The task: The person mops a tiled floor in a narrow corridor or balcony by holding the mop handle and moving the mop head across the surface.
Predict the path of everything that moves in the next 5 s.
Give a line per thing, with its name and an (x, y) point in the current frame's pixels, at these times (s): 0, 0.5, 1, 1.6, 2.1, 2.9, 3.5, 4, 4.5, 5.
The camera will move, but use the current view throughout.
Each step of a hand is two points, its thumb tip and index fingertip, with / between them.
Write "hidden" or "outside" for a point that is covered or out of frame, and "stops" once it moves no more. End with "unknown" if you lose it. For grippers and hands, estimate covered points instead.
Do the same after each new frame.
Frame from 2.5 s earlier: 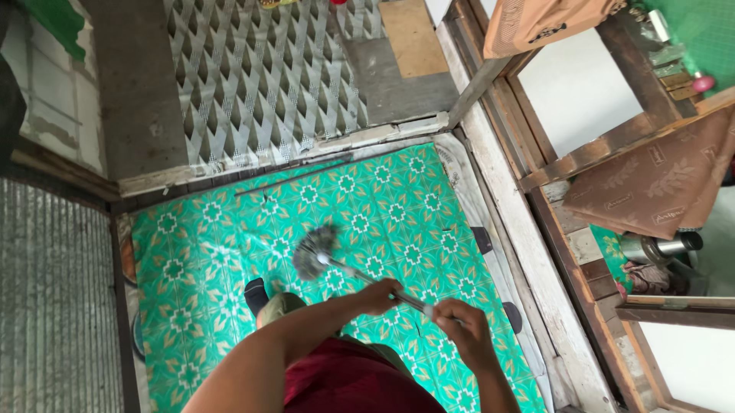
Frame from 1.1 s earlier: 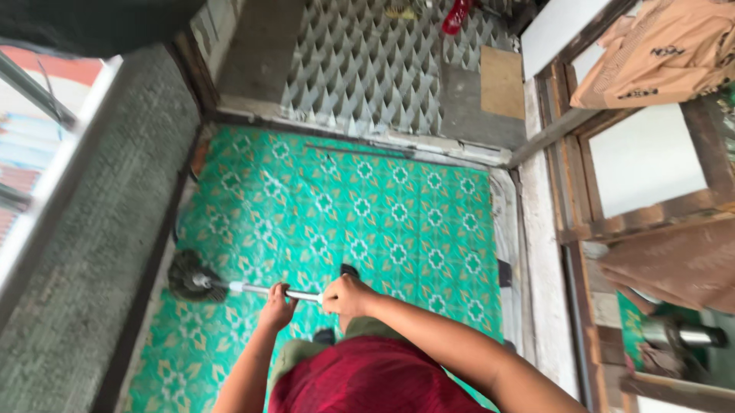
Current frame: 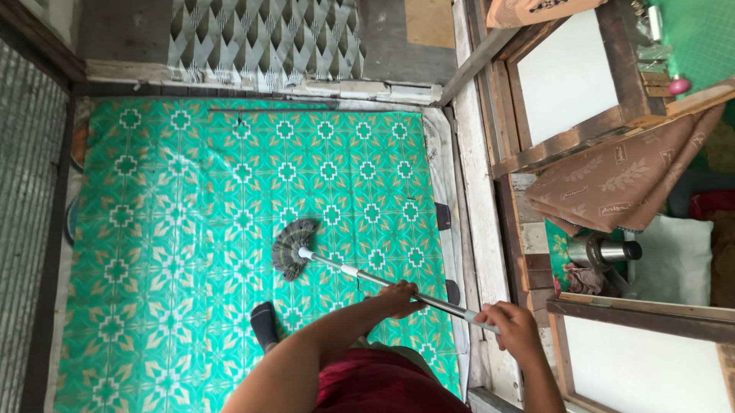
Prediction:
gray string mop with metal handle: (350, 271) (327, 262) (248, 262) (242, 301) (362, 294) (197, 311) (218, 301) (333, 264) (321, 210) (315, 184)
left hand: (426, 306)/(414, 292) (393, 276)/(383, 262) (290, 278)/(296, 277) (291, 302)/(288, 285) (412, 334)/(410, 320) (258, 311)/(256, 295) (291, 317)/(288, 300) (370, 327)/(374, 303) (294, 293)/(293, 285) (251, 295)/(252, 288)
right hand: (485, 308)/(486, 325) (432, 255)/(431, 262) (219, 298)/(241, 307) (278, 329)/(299, 326) (445, 356)/(447, 373) (254, 327)/(263, 338) (298, 341)/(317, 350) (392, 367)/(396, 364) (356, 297)/(362, 282) (357, 276)/(358, 256)

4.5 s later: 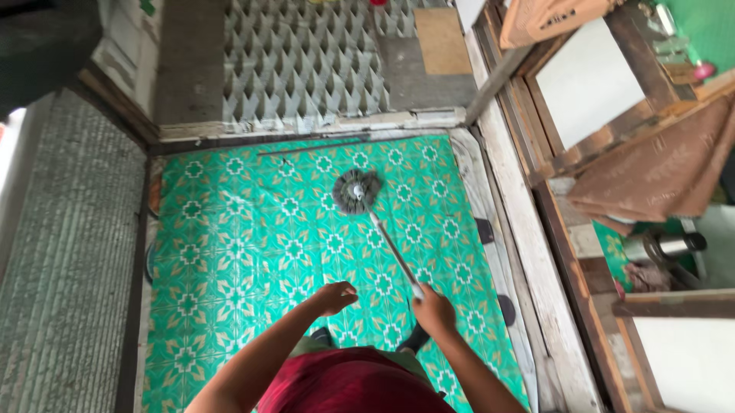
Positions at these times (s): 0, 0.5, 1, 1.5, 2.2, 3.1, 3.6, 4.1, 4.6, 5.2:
gray string mop with metal handle: (376, 221) (367, 200) (392, 272) (364, 186) (406, 327) outside (435, 370) (414, 244) (401, 222) (405, 168)
left hand: (358, 300)/(355, 294) (321, 303)/(320, 297) (377, 306)/(376, 302) (316, 311)/(316, 305) (393, 340)/(393, 336) outside outside (362, 353)/(365, 348) (326, 318)/(331, 314) (353, 245)/(356, 245)
right hand: (416, 299)/(419, 286) (414, 281)/(412, 263) (449, 401)/(457, 375) (402, 248)/(401, 237) outside outside outside (440, 322)/(447, 317) (429, 284)/(434, 265) (438, 225)/(446, 219)

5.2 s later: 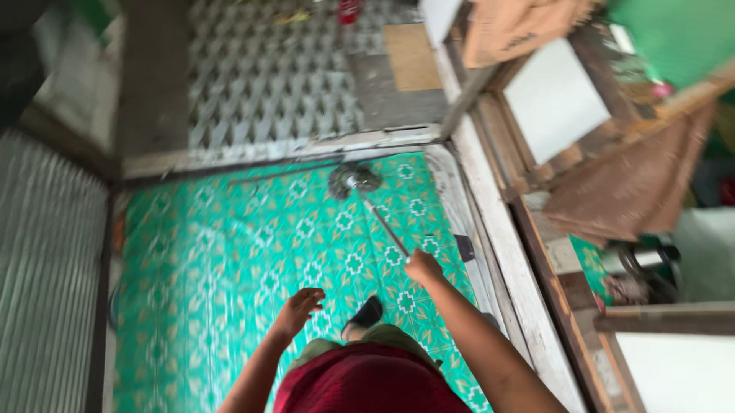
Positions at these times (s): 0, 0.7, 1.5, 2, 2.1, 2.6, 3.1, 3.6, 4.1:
gray string mop with metal handle: (369, 204) (416, 332) outside outside outside outside hidden hidden hidden
left hand: (316, 296)/(320, 293) (366, 378)/(370, 374) outside outside outside outside unknown
right hand: (407, 262)/(415, 254) outside outside outside outside outside unknown

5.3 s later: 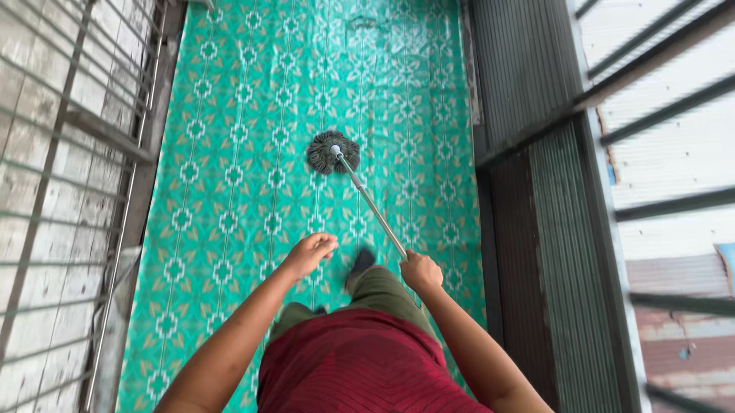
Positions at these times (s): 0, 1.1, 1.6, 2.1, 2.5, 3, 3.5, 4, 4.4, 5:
gray string mop with metal handle: (358, 185) outside outside outside outside outside (237, 19) (225, 59) outside (207, 66)
left hand: (332, 244)/(335, 241) outside/(328, 2) outside outside outside outside (250, 9)/(245, 18) (246, 39)/(241, 46) outside (242, 41)/(226, 51)
right hand: (401, 263)/(406, 257) outside outside outside outside outside outside outside outside outside

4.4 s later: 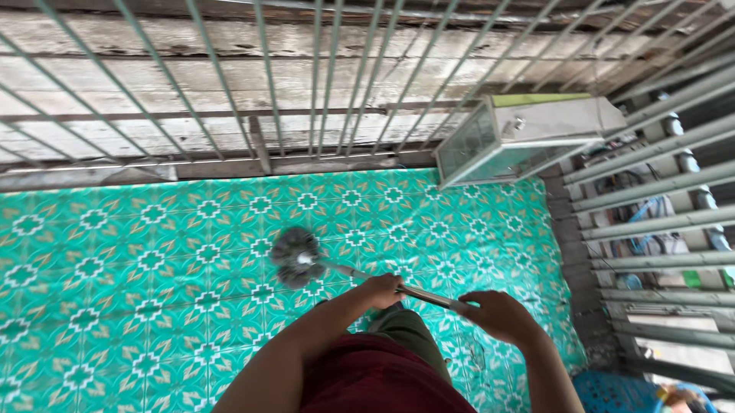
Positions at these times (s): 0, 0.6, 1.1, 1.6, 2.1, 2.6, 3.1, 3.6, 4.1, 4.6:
gray string mop with metal handle: (345, 270) (245, 276) (219, 291) (352, 305) (251, 328) outside outside outside outside outside
left hand: (404, 297)/(400, 285) (313, 291)/(304, 273) (277, 313)/(262, 292) (336, 300)/(333, 288) (288, 363)/(282, 350) outside outside outside outside outside
right hand: (455, 308)/(462, 304) (356, 305)/(347, 285) (343, 288)/(335, 272) (491, 339)/(492, 334) (349, 364)/(351, 349) outside outside outside outside outside

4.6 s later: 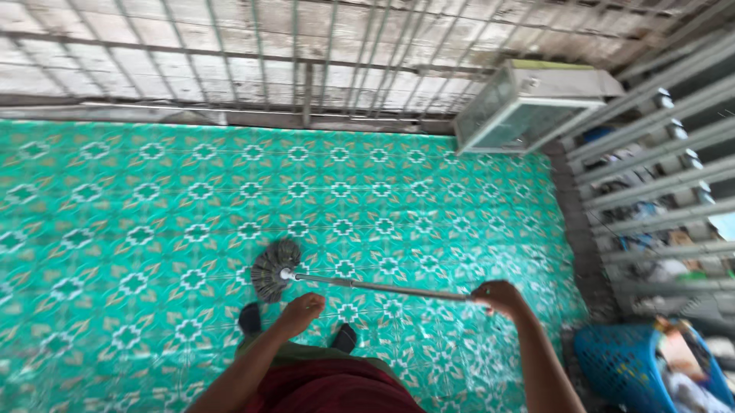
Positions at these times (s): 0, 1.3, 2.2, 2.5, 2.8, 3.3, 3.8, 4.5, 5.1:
gray string mop with metal handle: (342, 282) (297, 279) (189, 235) (158, 232) (241, 252) (338, 292) (208, 240) (227, 241) (347, 286)
left hand: (325, 307)/(326, 301) (326, 288)/(325, 285) (228, 280)/(233, 279) (187, 290)/(194, 284) (274, 295)/(279, 290) (348, 317)/(348, 318) (259, 299)/(263, 297) (272, 291)/(271, 291) (363, 312)/(362, 308)
right hand: (468, 297)/(472, 295) (439, 302)/(440, 301) (281, 253)/(294, 249) (248, 252)/(260, 244) (359, 280)/(365, 272) (464, 339)/(467, 332) (305, 260)/(313, 263) (347, 266)/(348, 255) (468, 337)/(473, 333)

